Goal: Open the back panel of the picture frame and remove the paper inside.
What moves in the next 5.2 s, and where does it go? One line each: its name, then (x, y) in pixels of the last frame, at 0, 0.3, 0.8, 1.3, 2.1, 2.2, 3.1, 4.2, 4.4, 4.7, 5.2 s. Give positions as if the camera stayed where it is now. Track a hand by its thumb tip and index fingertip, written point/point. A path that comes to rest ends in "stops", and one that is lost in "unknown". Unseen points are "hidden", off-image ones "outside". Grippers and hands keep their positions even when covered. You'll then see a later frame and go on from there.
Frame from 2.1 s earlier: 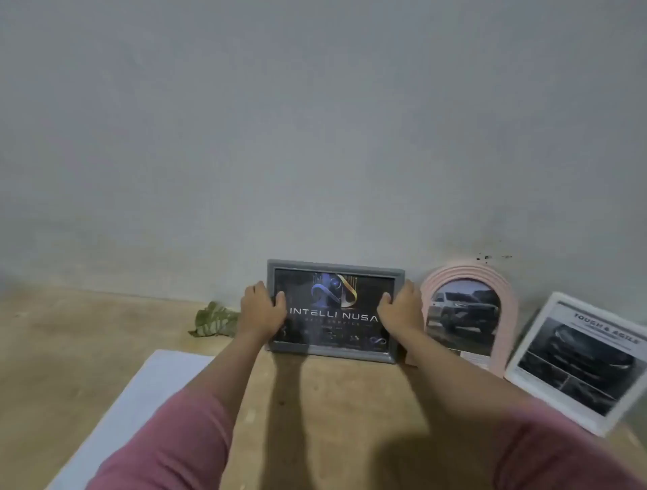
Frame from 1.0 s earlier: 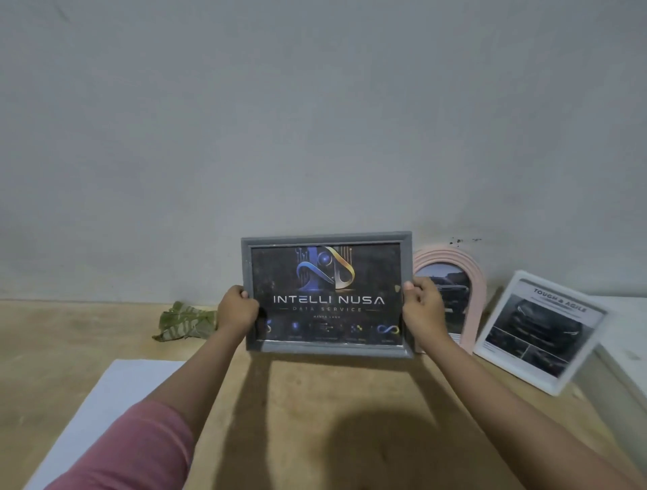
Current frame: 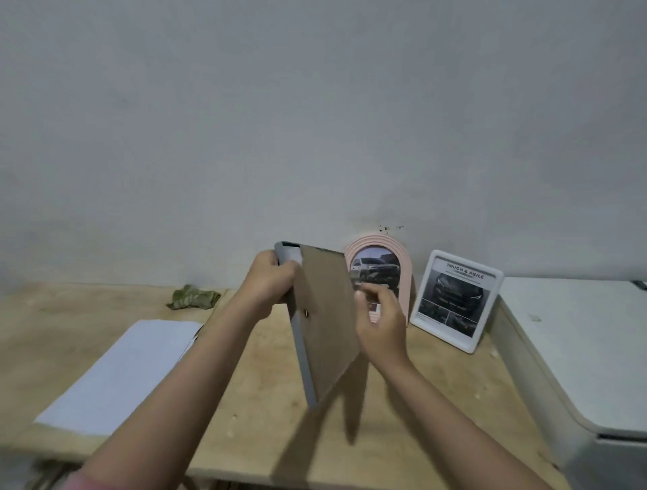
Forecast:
gray rectangular picture frame: (318, 317) (334, 325) (348, 346) (340, 388) stops
brown cardboard back panel: (327, 316) (336, 325) (348, 346) (339, 387) (338, 388) (338, 388) (336, 388) (343, 393) stops
left hand: (293, 265)/(294, 270) (275, 277)/(280, 286) (279, 355)/(282, 356) (278, 394)/(274, 396) (290, 442)/(275, 379) (290, 440)/(273, 381) (292, 432)/(272, 385) (289, 357)/(283, 361) (289, 355)/(289, 364) (285, 353)/(286, 356) (278, 376)/(276, 371)
right hand: (357, 291)/(358, 286) (403, 298)/(399, 310) (421, 332)/(417, 354) (411, 385)/(409, 393) (293, 370)/(293, 352) (281, 372)/(283, 355) (273, 375)/(281, 365) (407, 377)/(407, 371) (406, 375)/(406, 372) (406, 377)/(405, 372) (417, 414)/(420, 405)

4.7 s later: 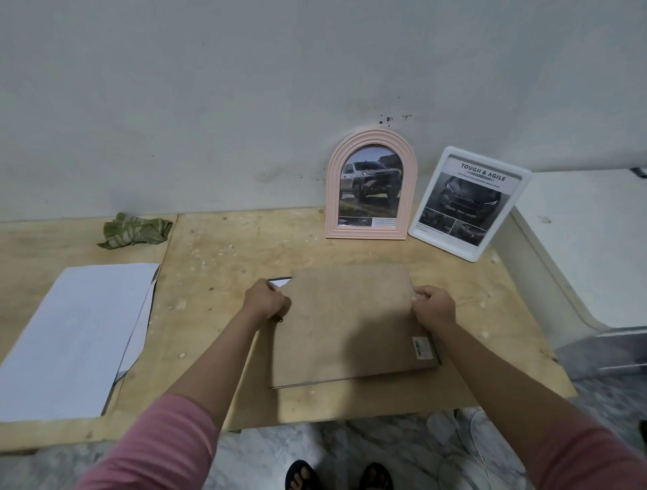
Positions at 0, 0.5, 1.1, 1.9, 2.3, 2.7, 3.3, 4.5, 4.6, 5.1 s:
gray rectangular picture frame: (351, 324) (355, 331) (266, 323) stops
brown cardboard back panel: (351, 322) (355, 327) (349, 320) (345, 316) (419, 302) (523, 300) (486, 310) (433, 316) (434, 315) (449, 314)
left hand: (276, 290)/(277, 292) (273, 317)/(271, 315) (273, 332)/(269, 321) (259, 328)/(256, 328) (331, 310)/(334, 307) (442, 322)/(450, 323) (394, 332)/(388, 314) (393, 339)/(365, 310) (393, 337)/(366, 309) (296, 329)/(285, 315)
right hand: (415, 298)/(411, 291) (429, 333)/(429, 323) (434, 327)/(426, 316) (427, 306)/(420, 313) (519, 300)/(511, 302) outside/(641, 298) (600, 305)/(591, 300) (511, 336)/(504, 327) (511, 333)/(506, 321) (382, 309)/(378, 293)

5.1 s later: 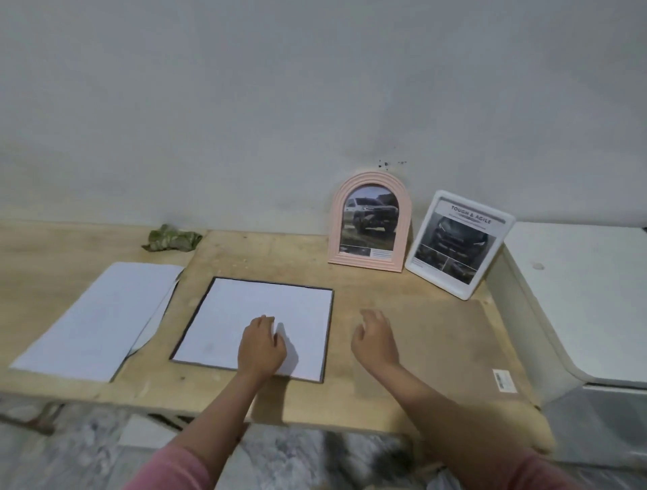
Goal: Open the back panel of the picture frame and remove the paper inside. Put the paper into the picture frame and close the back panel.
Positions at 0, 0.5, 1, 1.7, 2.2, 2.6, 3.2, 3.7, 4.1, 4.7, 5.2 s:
white-backed Intelli Nusa print: (261, 325) (261, 325) (257, 322) (260, 318) (239, 299) (123, 308) (6, 320) (24, 313) (28, 315) stops
left hand: (279, 332)/(273, 320) (232, 316)/(214, 295) (231, 321)/(210, 291) (228, 313)/(196, 302) (173, 304)/(158, 308) (36, 346)/(13, 354) outside outside outside (48, 353)/(19, 360) (36, 359)/(24, 365)
right hand: (360, 327)/(360, 313) (299, 316)/(322, 294) (299, 344)/(310, 316) (311, 305)/(315, 303) (290, 282)/(294, 282) (171, 261)/(174, 260) (56, 256)/(46, 257) (68, 257)/(59, 260) (72, 259)/(73, 259) (129, 290)/(144, 276) (129, 294)/(152, 268)

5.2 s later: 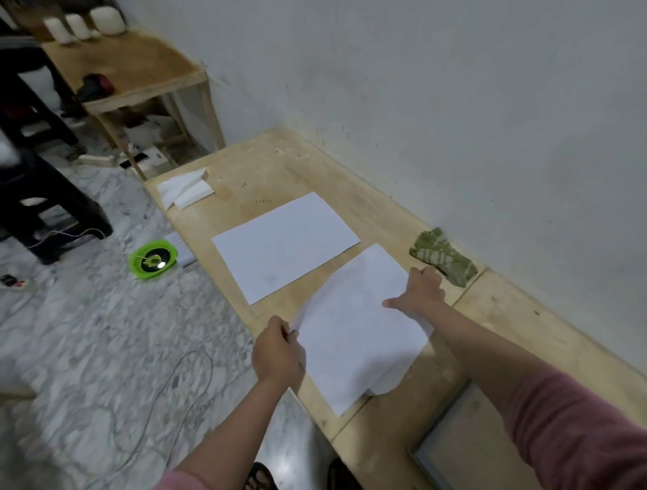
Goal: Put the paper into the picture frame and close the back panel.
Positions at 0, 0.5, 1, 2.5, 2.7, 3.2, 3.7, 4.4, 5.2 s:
white paper sheet: (359, 323) (359, 316) (415, 323) outside outside outside outside outside outside
left hand: (290, 330)/(284, 338) (281, 315)/(276, 320) (335, 316)/(338, 323) (462, 426)/(458, 420) (500, 468)/(486, 412) (506, 485)/(495, 405) (509, 462)/(500, 387) outside outside
right hand: (380, 303)/(410, 282) (404, 272)/(413, 268) (501, 298)/(502, 314) outside outside outside outside outside outside

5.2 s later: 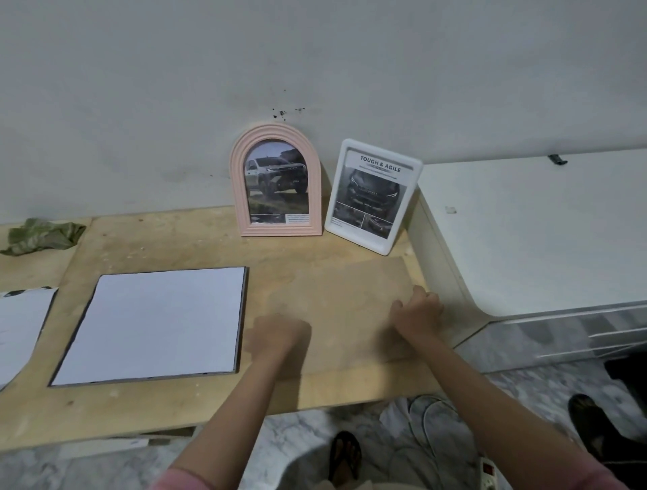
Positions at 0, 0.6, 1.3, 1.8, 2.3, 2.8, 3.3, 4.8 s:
brown cardboard back panel: (344, 316) (313, 309) (166, 317) (156, 322) (155, 322) (151, 324) (154, 312) (167, 311)
left hand: (290, 320)/(277, 327) (235, 318)/(229, 310) (103, 323)/(91, 329) (96, 331)/(88, 334) (87, 349)/(82, 347) (105, 380)/(87, 345) (103, 359)/(88, 324) (155, 297)/(146, 268)
right hand: (401, 304)/(412, 304) (376, 298)/(389, 290) (230, 309)/(249, 303) (215, 326)/(231, 312) (228, 337)/(238, 322) (190, 378)/(223, 322) (195, 353)/(231, 320) (212, 275)/(236, 258)

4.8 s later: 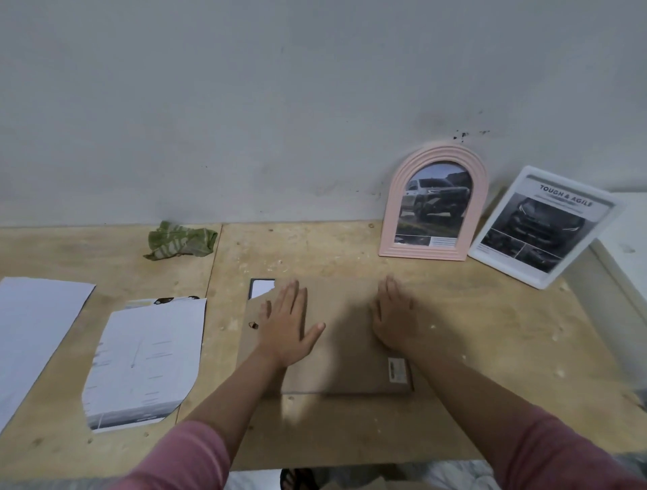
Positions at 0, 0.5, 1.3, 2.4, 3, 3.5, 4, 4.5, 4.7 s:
left hand: (321, 321)/(300, 286) (324, 325)/(305, 294) (304, 344)/(263, 330) (265, 363)/(236, 374) (247, 373)/(230, 386) (248, 377)/(174, 436) (247, 378)/(196, 381) (304, 337)/(273, 319) (303, 339)/(275, 324)
right hand: (373, 300)/(383, 280) (371, 310)/(381, 296) (301, 309)/(293, 286) (273, 347)/(249, 333) (273, 352)/(253, 335) (277, 372)/(243, 360) (276, 374)/(249, 363) (296, 319)/(286, 285) (297, 321)/(290, 291)

